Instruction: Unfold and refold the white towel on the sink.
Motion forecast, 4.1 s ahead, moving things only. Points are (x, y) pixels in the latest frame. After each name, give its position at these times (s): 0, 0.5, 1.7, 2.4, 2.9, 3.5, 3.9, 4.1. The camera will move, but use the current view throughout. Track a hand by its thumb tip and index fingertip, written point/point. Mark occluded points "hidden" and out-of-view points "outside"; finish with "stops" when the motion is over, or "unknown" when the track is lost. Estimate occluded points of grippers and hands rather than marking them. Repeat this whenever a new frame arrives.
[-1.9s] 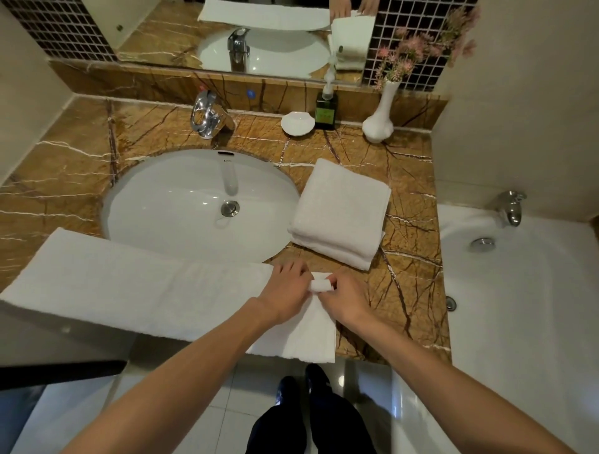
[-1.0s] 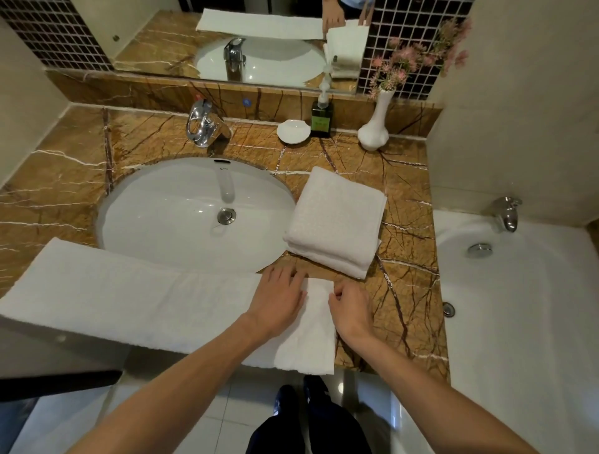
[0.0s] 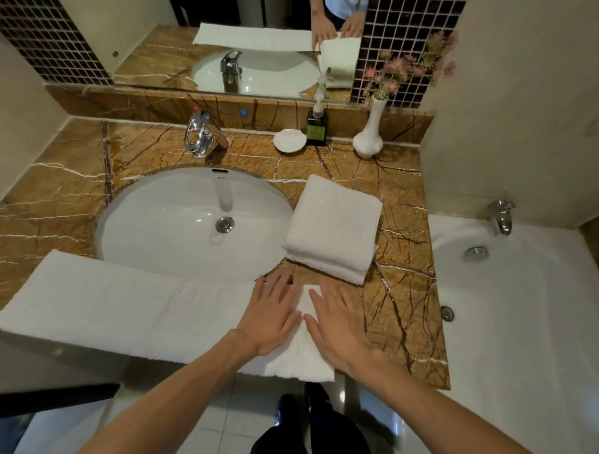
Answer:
white towel: (334, 224) (335, 224) (335, 221) (325, 286) (319, 302) (321, 292) (322, 280) (324, 276)
left hand: (299, 307)/(298, 276) (309, 213)/(300, 207) (303, 204)/(306, 212) (277, 301)/(279, 310) (276, 340)/(271, 312) (292, 250)/(284, 234) (309, 205)/(297, 203) (318, 196)/(311, 207)
right hand: (306, 311)/(311, 283) (358, 225)/(370, 207) (364, 233)/(368, 220) (365, 322)/(359, 343) (354, 365)/(349, 357) (358, 267)/(363, 252) (355, 233)/(359, 217) (355, 225)/(369, 210)

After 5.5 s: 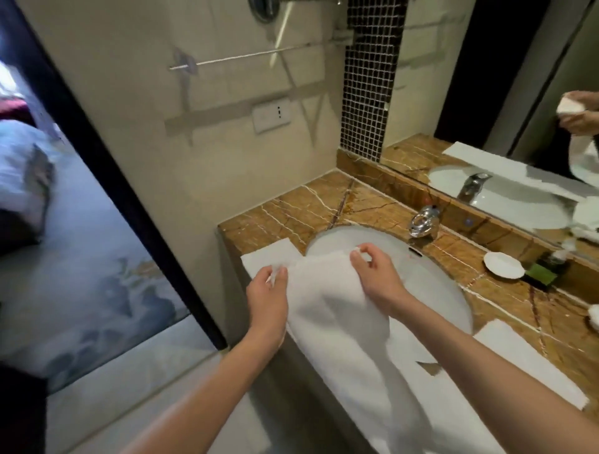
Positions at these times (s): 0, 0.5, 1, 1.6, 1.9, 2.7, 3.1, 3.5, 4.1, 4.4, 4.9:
white towel: (346, 342) (324, 320) (310, 304) (313, 311) (312, 316) (314, 330) (314, 330) (314, 330) (339, 323) (340, 324) (350, 327)
left hand: (283, 267)/(281, 265) (215, 255)/(223, 254) (229, 246)/(234, 245) (243, 257)/(244, 260) (244, 259)/(245, 261) (258, 258)/(251, 250) (265, 264)/(260, 250) (275, 282)/(279, 274) (325, 327)/(326, 312) (341, 335)/(326, 325) (347, 326)/(348, 321)
right hand: (353, 248)/(348, 255) (277, 223)/(277, 232) (280, 226)/(281, 231) (281, 238)/(280, 240) (282, 235)/(283, 242) (273, 251)/(273, 242) (272, 254)/(272, 241) (312, 273)/(309, 270) (388, 323)/(392, 333) (381, 331)/(402, 340) (383, 318)/(386, 326)

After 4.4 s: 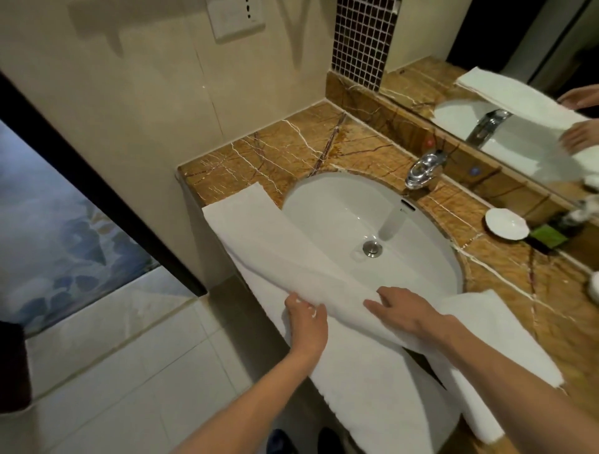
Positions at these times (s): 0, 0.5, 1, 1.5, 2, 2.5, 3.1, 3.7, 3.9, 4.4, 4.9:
white towel: (323, 281) (333, 285) (323, 278) (312, 279) (303, 283) (306, 279) (313, 288) (316, 307) stops
left hand: (320, 306)/(303, 294) (327, 296)/(329, 289) (334, 298)/(353, 298) (325, 301)/(330, 301) (314, 317)/(314, 316) (336, 332)/(319, 322) (350, 364)/(316, 325) (367, 422)/(335, 375) (377, 441)/(342, 395) outside/(363, 410) outside/(359, 421)
right hand: (366, 301)/(388, 311) (369, 289)/(372, 296) (350, 307)/(338, 314) (359, 306)/(353, 311) (360, 300)/(360, 312) (365, 322)/(368, 331) (414, 361)/(407, 361) (429, 393)/(426, 394) (439, 414)/(432, 413) (455, 425)/(451, 417) (463, 442)/(466, 436)

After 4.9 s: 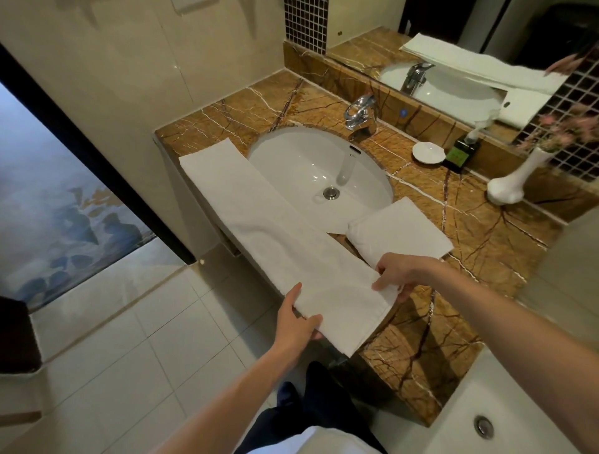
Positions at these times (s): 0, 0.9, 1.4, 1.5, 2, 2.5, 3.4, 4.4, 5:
white towel: (283, 243) (294, 234) (301, 231) (302, 230) (306, 226) (308, 227) (308, 225) (272, 219) (268, 213)
left hand: (320, 318)/(301, 285) (373, 285)/(374, 264) (386, 287)/(381, 287) (386, 286)/(380, 287) (386, 285)/(382, 283) (397, 287)/(395, 286) (315, 264)/(306, 239) (258, 240)/(242, 221) (253, 234)/(238, 217)
right hand: (373, 288)/(377, 286) (378, 296)/(397, 298) (392, 296)/(390, 302) (390, 298)/(386, 300) (395, 291)/(391, 296) (400, 293)/(396, 299) (357, 266)/(354, 264) (293, 223)/(301, 221) (292, 216)/(298, 215)

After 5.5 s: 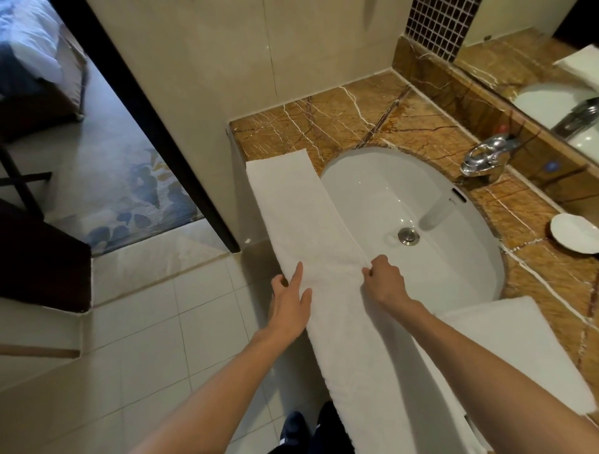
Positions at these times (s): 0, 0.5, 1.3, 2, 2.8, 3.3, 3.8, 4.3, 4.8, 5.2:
white towel: (337, 300) (315, 233) stops
white towel: (519, 354) (519, 354) (519, 354) (488, 352) (502, 363) (492, 371) (432, 408) (403, 403) (406, 401) (408, 395)
left hand: (309, 285)/(297, 258) (330, 282)/(317, 249) (330, 266)/(320, 235) (479, 303)/(487, 294) (515, 317)/(507, 319) (516, 292)/(507, 317) (388, 362)/(373, 360) (353, 363)/(356, 341) (424, 340)/(431, 316) (487, 327)/(472, 301)
right hand: (367, 267)/(375, 269) (337, 274)/(344, 247) (335, 267)/(340, 242) (545, 355)/(546, 332) (581, 388)/(589, 376) (567, 441)/(555, 431) outside outside (453, 436)/(488, 447) (493, 405)/(528, 420)

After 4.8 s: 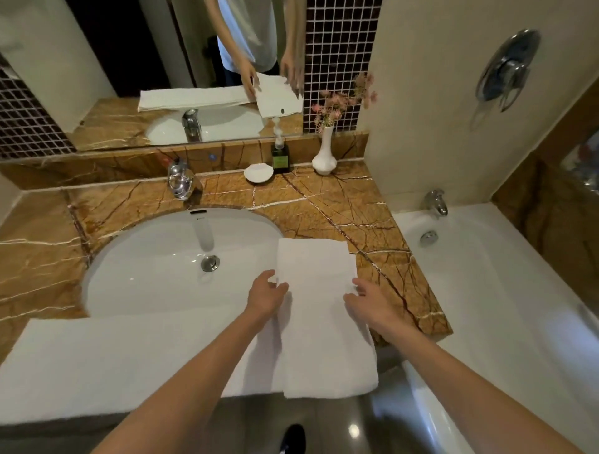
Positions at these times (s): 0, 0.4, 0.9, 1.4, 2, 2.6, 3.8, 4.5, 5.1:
white towel: (323, 316) (320, 309) (320, 285) (319, 281) (319, 282) (323, 279) (334, 271) (326, 265) (268, 247)
left hand: (287, 283)/(275, 272) (292, 242)/(275, 243) (292, 236)/(304, 234) (283, 234)/(295, 232) (281, 235)/(293, 235) (291, 222)/(295, 201) (297, 202)/(290, 206) (284, 200)/(283, 203) (192, 196)/(193, 196)
right hand: (344, 293)/(353, 277) (334, 263)/(344, 250) (340, 242)/(343, 234) (333, 230)/(330, 230) (323, 237)/(321, 235) (337, 227)/(331, 231) (356, 205)/(361, 195) (343, 194)/(346, 197) (246, 159)/(251, 168)

